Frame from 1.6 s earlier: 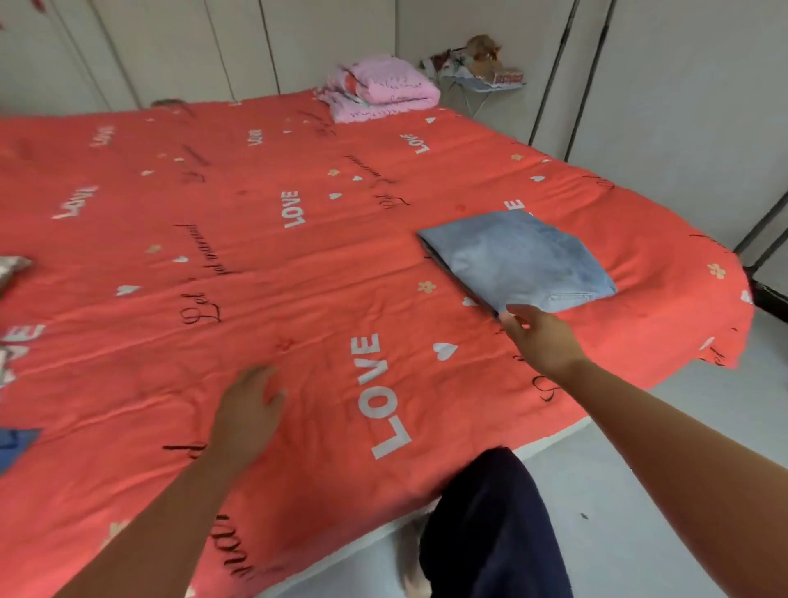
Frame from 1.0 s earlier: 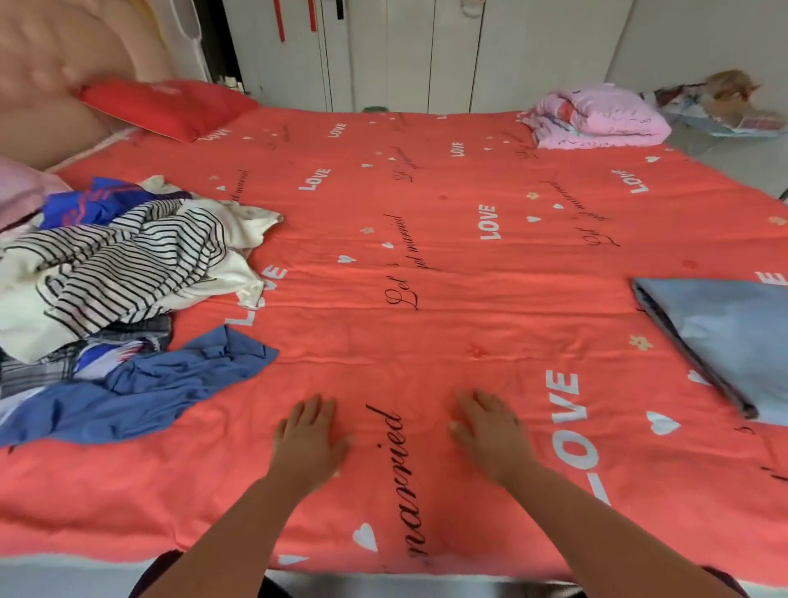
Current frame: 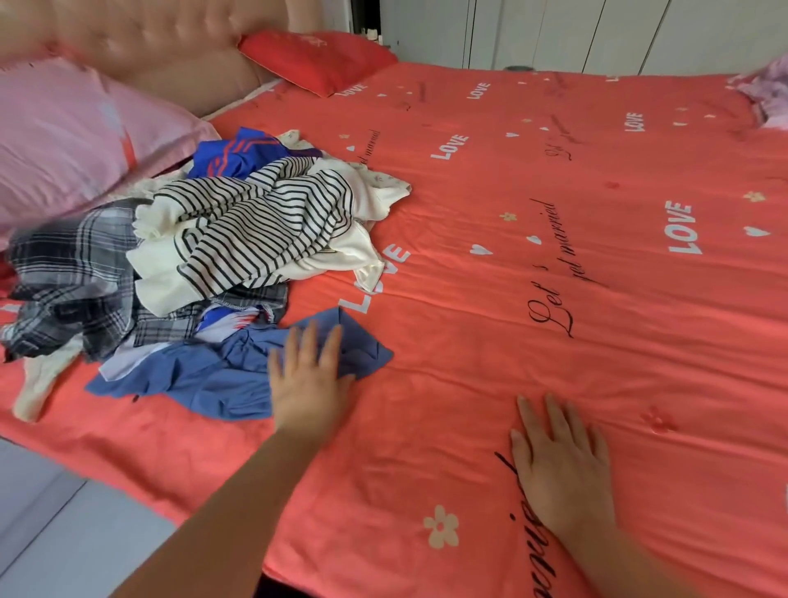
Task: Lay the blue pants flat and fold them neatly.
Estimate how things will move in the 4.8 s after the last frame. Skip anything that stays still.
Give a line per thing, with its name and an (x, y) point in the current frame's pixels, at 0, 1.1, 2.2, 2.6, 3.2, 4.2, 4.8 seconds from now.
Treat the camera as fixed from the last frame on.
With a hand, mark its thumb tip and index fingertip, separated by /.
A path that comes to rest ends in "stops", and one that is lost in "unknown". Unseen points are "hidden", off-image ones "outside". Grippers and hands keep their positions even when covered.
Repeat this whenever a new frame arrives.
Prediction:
dark blue pants: (234, 374) outside outside (693, 591) (740, 473) (665, 543) (786, 554)
left hand: (350, 368)/(334, 327) (594, 446)/(565, 386) (484, 506)/(481, 457) (499, 472)/(475, 387) (443, 270)/(440, 269) (503, 370)/(484, 342) (479, 341)/(482, 324)
right hand: (517, 430)/(524, 402) outside (781, 519)/outside outside outside outside outside

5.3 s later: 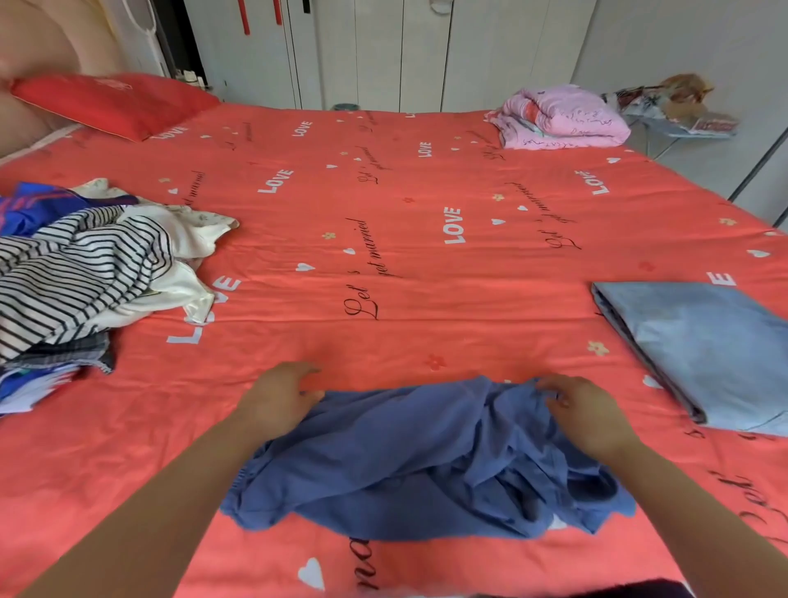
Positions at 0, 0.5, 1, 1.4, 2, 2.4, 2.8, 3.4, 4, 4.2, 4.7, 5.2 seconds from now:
dark blue pants: (425, 459) (415, 418) (430, 462) (417, 461) (408, 439) (398, 377) (399, 412) (395, 416) (421, 419) (414, 420) (417, 449) (419, 448)
left hand: (317, 387)/(317, 357) (267, 310)/(271, 314) (281, 494)/(283, 437) (269, 447)/(260, 430) (273, 350)/(248, 348) (284, 222)/(259, 220) (297, 402)/(277, 379) (251, 412)/(241, 435) (269, 437)/(254, 443) (230, 434)/(231, 433) (258, 469)/(243, 447) (306, 387)/(307, 373)
right hand: (554, 401)/(539, 383) (591, 344)/(570, 327) (600, 448)/(584, 437) (550, 439)/(544, 434) (538, 361)/(540, 364) (525, 254)/(530, 237) (509, 429)/(509, 409) (521, 496)/(527, 499) (611, 461)/(620, 485) (613, 510)/(606, 468) (612, 489)/(599, 470) (536, 402)/(528, 403)

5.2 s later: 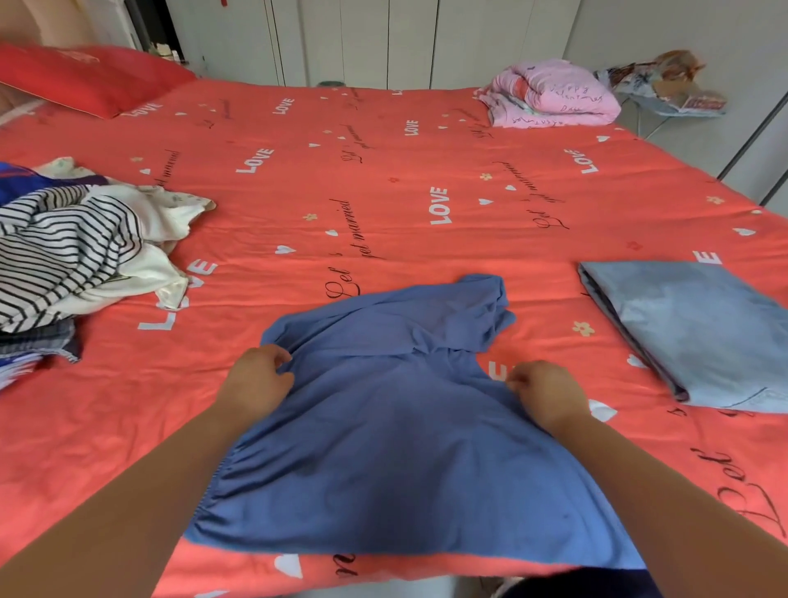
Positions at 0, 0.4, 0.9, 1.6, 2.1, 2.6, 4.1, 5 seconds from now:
dark blue pants: (400, 432) (408, 424) (389, 393) (410, 407) (407, 450) (413, 452) (417, 423) (415, 422)
left hand: (283, 372)/(285, 357) (304, 326)/(298, 304) (253, 278)/(261, 272) (238, 326)/(245, 318) (247, 403)/(255, 402) (304, 362)/(303, 348) (293, 393)/(276, 362) (369, 379)/(350, 337)
right hand: (520, 383)/(511, 384) (540, 339)/(533, 331) (482, 271)/(487, 268) (562, 291)/(570, 302) (565, 458)/(566, 468) (530, 384)/(528, 367) (581, 418)/(576, 403) (491, 379)/(490, 363)

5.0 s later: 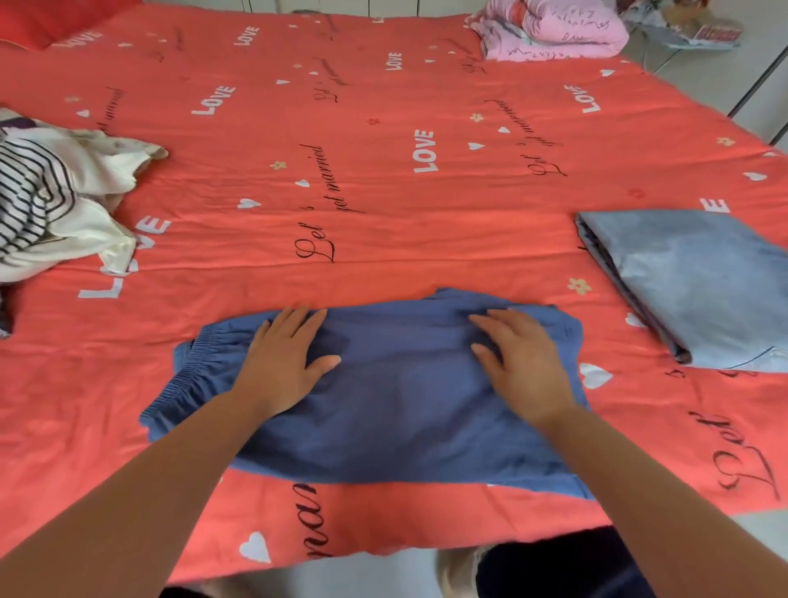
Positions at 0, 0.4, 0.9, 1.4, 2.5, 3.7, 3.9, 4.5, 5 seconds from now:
dark blue pants: (394, 395) (383, 391) (380, 400) (508, 419) (408, 439) (611, 309) (719, 251) (713, 256) (724, 272)
left hand: (341, 350)/(319, 303) (236, 374)/(196, 339) (219, 349)/(214, 342) (580, 346)/(542, 296) (314, 371)/(265, 342) (542, 268)/(530, 219) (654, 206)/(635, 147) (715, 298)/(679, 263) (644, 288)/(632, 262)
right hand: (477, 347)/(476, 328) (460, 405)/(459, 380) (482, 427)/(477, 396) (650, 415)/(641, 395) (489, 437)/(497, 412) (688, 273)/(672, 219) outside (725, 281)/(730, 258) (687, 296)/(683, 277)

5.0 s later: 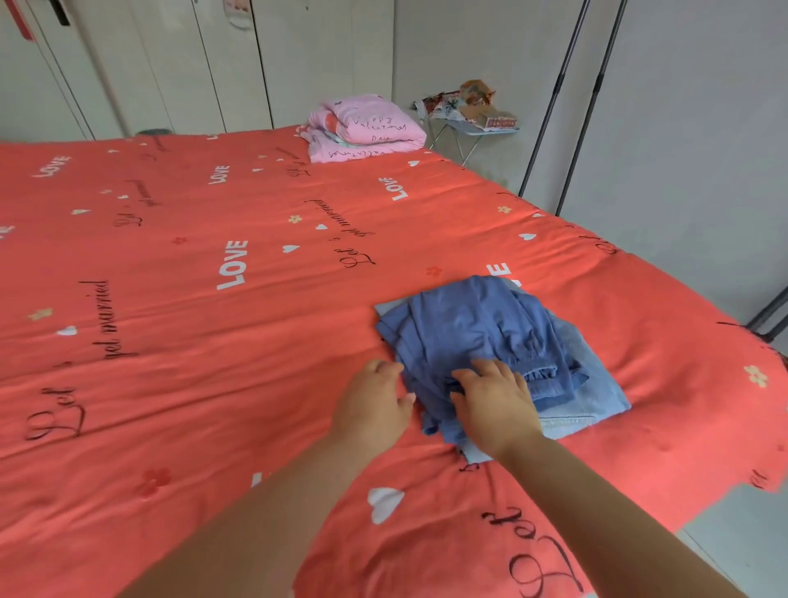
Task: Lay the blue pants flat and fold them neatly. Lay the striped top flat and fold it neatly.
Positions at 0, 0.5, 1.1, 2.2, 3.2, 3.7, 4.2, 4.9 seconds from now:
black-and-white striped zip top: outside outside outside outside outside (12, 595) outside outside
left hand: (410, 388)/(401, 359) (14, 580)/(49, 506) outside outside outside outside outside unknown
right hand: (452, 386)/(451, 362) (141, 548)/(137, 503) outside outside outside outside outside outside

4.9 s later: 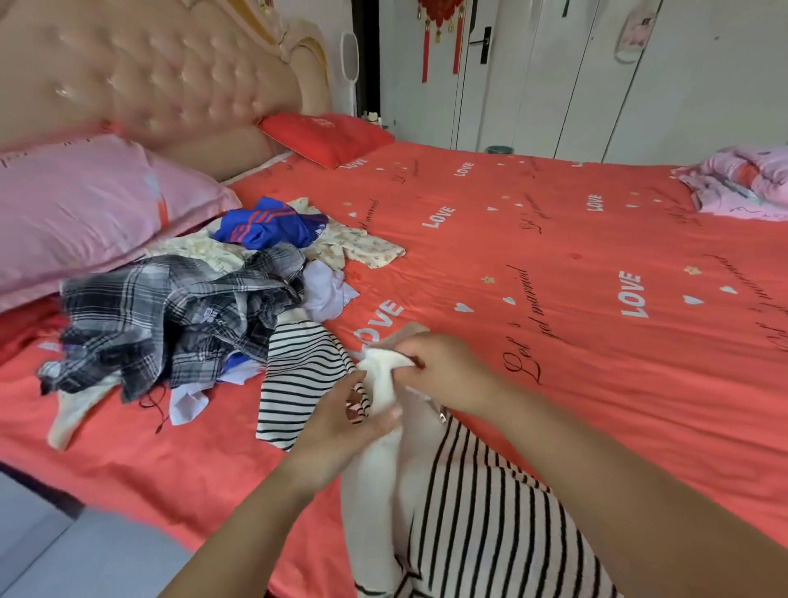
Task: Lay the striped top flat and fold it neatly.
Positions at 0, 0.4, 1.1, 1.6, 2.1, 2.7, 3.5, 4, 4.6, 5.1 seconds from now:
black-and-white striped zip top: (443, 493) (403, 490) (357, 493) (350, 508) (339, 483) (729, 261) outside (598, 374) (594, 448) (600, 472)
left hand: (407, 410)/(392, 387) (314, 385)/(335, 374) (210, 453)/(218, 470) (199, 495)/(210, 507) (195, 391)/(196, 411) unknown
right hand: (398, 369)/(389, 373) (450, 328)/(426, 313) (321, 387)/(317, 373) (302, 413)/(297, 395) (332, 332)/(341, 325) unknown

